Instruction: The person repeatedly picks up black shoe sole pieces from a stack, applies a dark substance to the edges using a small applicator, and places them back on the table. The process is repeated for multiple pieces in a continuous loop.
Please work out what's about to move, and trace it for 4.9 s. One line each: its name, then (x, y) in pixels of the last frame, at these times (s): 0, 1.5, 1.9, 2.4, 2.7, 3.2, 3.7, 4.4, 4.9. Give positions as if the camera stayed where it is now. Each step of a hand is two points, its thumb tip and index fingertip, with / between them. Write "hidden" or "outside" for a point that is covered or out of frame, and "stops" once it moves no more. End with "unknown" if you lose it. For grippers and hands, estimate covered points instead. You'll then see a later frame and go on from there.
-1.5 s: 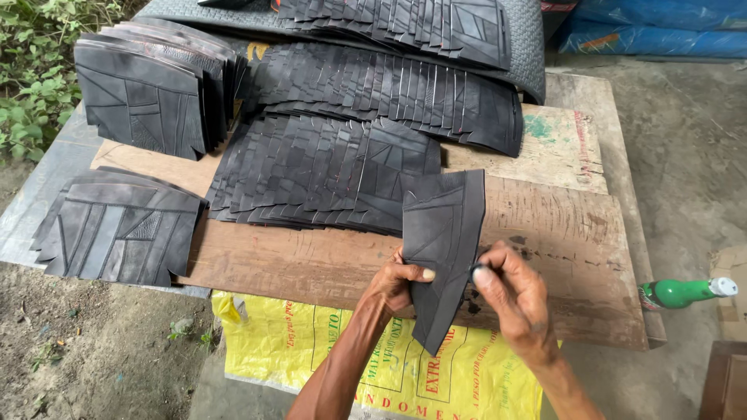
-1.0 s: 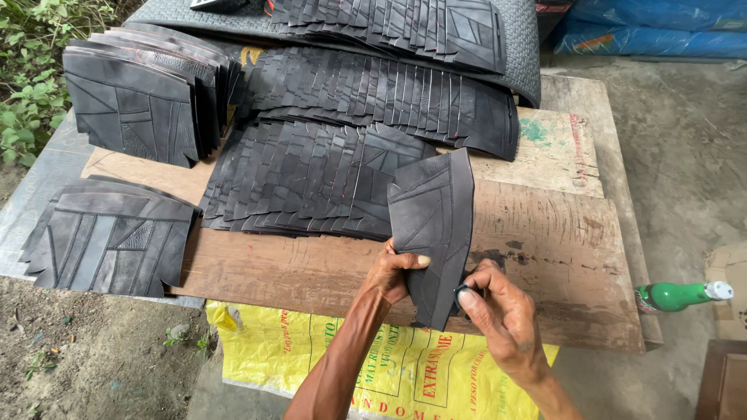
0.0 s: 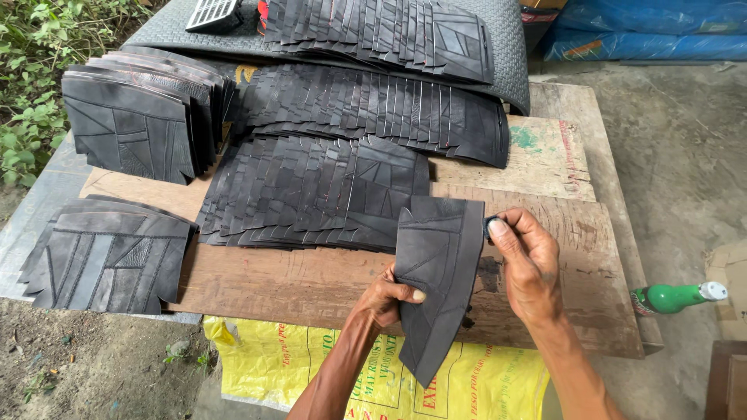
black patchwork leather piece: (437, 280) (401, 195) (377, 191) stops
black patchwork leather piece: (110, 264) (110, 264) (110, 264) (112, 251) (106, 247) (116, 266) (279, 266) (392, 256) (393, 258)
small ink-stained applicator: (493, 226) (459, 306) hidden hidden hidden hidden (462, 293) (438, 270) (438, 275)
left hand: (416, 297)/(428, 265) (383, 206)/(360, 183) (233, 264)/(209, 244) (131, 276)/(54, 289) (115, 276)/(46, 277) (135, 278)/(122, 270) (274, 287)/(264, 249) (388, 277)/(390, 247) (389, 278)/(392, 250)
right hand: (494, 227)/(492, 226) (463, 318)/(456, 309) (457, 325)/(453, 317) unknown

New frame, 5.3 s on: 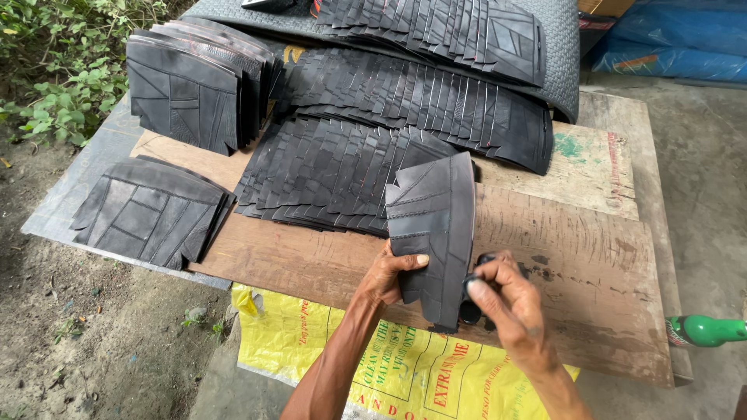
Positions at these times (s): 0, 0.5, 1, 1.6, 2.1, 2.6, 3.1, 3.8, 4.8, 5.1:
black patchwork leather piece: (432, 237) (427, 220) (442, 255) (442, 257) (442, 271) (445, 279) (437, 292) (442, 294) stops
small ink-stained applicator: (470, 282) (461, 310) (495, 259) (486, 276) (496, 261) (504, 253) (531, 238) (515, 245) (515, 245) (508, 252)
left hand: (425, 261)/(426, 231) (422, 252)/(423, 224) (430, 272)/(434, 244) (428, 276)/(433, 245) (425, 287)/(430, 253) (424, 294)/(435, 261) (416, 307)/(431, 273) (421, 310)/(436, 276) (422, 305)/(436, 272) (421, 303)/(436, 272)
right hand: (474, 290)/(471, 296) (468, 313)/(468, 314) (497, 261)/(496, 266) (492, 276)/(495, 278) (498, 263)/(501, 268) (508, 252)/(512, 254) (534, 240)/(527, 236) (518, 249)/(513, 249) (513, 255)/(508, 261) (507, 259)/(504, 264)

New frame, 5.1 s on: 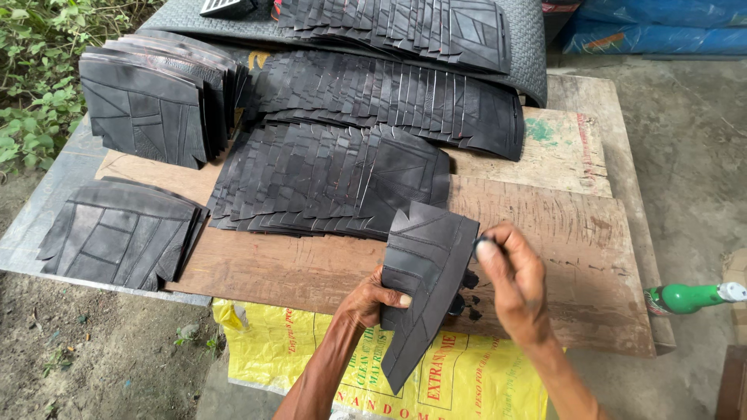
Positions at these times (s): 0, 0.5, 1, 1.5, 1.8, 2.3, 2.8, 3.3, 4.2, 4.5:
black patchwork leather piece: (425, 286) (429, 287) (426, 278) (428, 271) (425, 265) (423, 252) (432, 275) (432, 270) (428, 186) (423, 187)
small ink-stained applicator: (482, 245) (492, 231) (475, 251) (477, 242) (464, 274) (463, 270) (504, 220) (491, 234) (492, 301) (465, 298)
left hand: (405, 302)/(418, 270) (407, 302)/(421, 270) (408, 293)/(416, 259) (411, 289)/(421, 257) (410, 282)/(417, 253) (413, 274)/(416, 245) (410, 292)/(421, 259) (411, 285)/(420, 254) (414, 194)/(409, 161) (402, 187)/(390, 164)
right hand: (481, 252)/(479, 258) (494, 235)/(489, 235) (475, 257)/(473, 262) (478, 247)/(478, 249) (464, 272)/(465, 276) (464, 275)/(466, 278) (503, 221)/(506, 225) (490, 239)/(487, 242) (497, 305)/(500, 303) (468, 304)/(467, 293)

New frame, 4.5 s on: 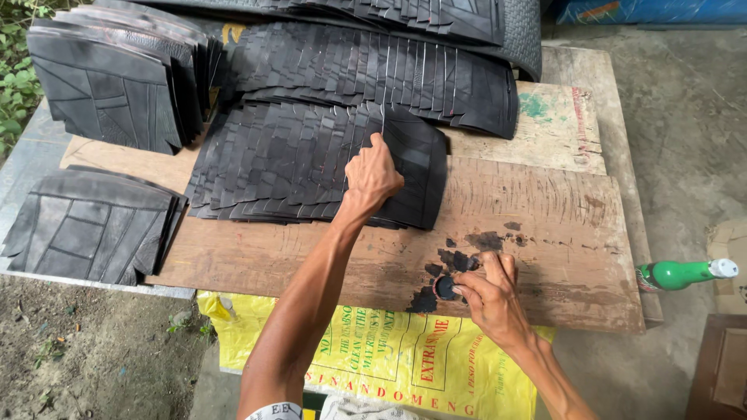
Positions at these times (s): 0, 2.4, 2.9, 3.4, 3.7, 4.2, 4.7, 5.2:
black patchwork leather piece: (411, 170) (396, 166) stops
black patchwork leather piece: (88, 231) (122, 216) (79, 221) (90, 274) (222, 239) (256, 217) (228, 241) (358, 250)
black patchwork leather piece: hidden hidden hidden (57, 276) (244, 206) (274, 212) (238, 237) (238, 237)
small ink-stained applicator: (455, 283) hidden (489, 258) (483, 258) (480, 266) (471, 269) (469, 274) (462, 261)
left hand: (388, 171)/(375, 147) (90, 231)/(37, 230) outside outside/(7, 199) (227, 170)/(234, 158) (259, 242)/(199, 196) (234, 249)/(236, 229) (350, 261)/(353, 233)

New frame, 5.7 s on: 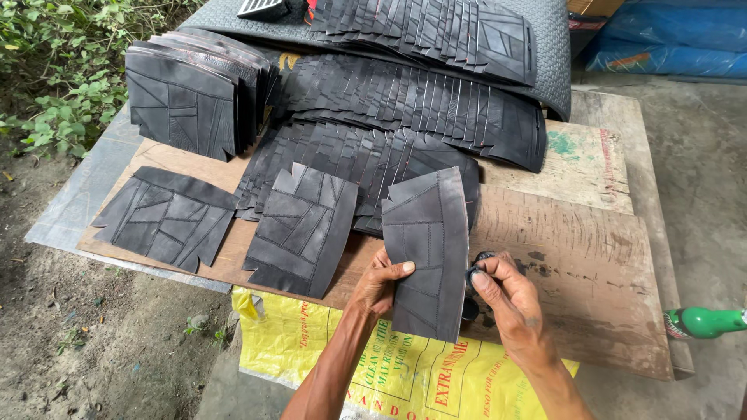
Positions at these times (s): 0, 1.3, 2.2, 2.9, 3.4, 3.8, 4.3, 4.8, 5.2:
black patchwork leather piece: (427, 251) (431, 254) (435, 269) (439, 307) (444, 323) (439, 314) (409, 298) (402, 292) (416, 297)
small ink-stained applicator: (474, 275) (485, 279) (478, 282) (511, 249) (517, 246) (511, 256) (492, 290) (471, 307) (492, 297)
left hand: (412, 267)/(415, 240) (416, 270)/(422, 244) (418, 279)/(423, 252) (417, 305)/(433, 281) (419, 318)/(435, 293) (419, 311)/(435, 287) (390, 299)/(404, 274) (385, 294)/(399, 268) (394, 299)/(407, 272)
right hand: (476, 281)/(472, 285) (488, 280)/(485, 282) (484, 278)/(484, 282) (520, 252)/(509, 245) (522, 250)/(514, 247) (514, 257)/(503, 258) (511, 298)/(490, 289) (482, 310)/(471, 307) (500, 297)/(493, 290)

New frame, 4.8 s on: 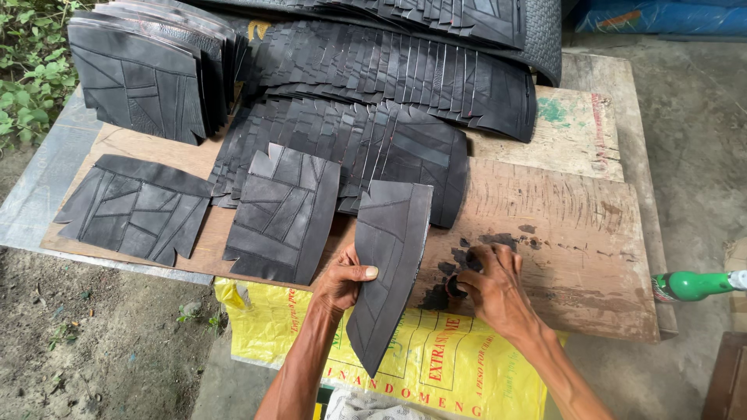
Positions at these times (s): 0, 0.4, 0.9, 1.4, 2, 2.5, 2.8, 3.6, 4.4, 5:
black patchwork leather piece: (390, 268) (404, 273) (419, 285) (419, 285) (416, 271) (416, 260) (418, 258) (419, 250) (422, 236) (435, 278)
small ink-stained applicator: (460, 280) (481, 269) (495, 224) (495, 228) (465, 268) (459, 267) (460, 264) (467, 252) (460, 295) (521, 217)
left hand: (372, 271)/(386, 244) (382, 277)/(394, 248) (396, 287)/(413, 256) (396, 286)/(412, 254) (396, 275)/(407, 244) (398, 267)/(406, 234) (401, 266)/(409, 231) (402, 260)/(409, 230) (405, 249)/(409, 222) (411, 280)/(426, 253)
right hand: (471, 283)/(459, 280) (489, 269)/(482, 262) (500, 227)/(495, 222) (498, 232)/(493, 229) (469, 265)/(470, 268) (464, 269)/(467, 268) (467, 262)/(468, 263) (468, 257)/(468, 258) (459, 302)/(463, 302) (528, 219)/(518, 215)

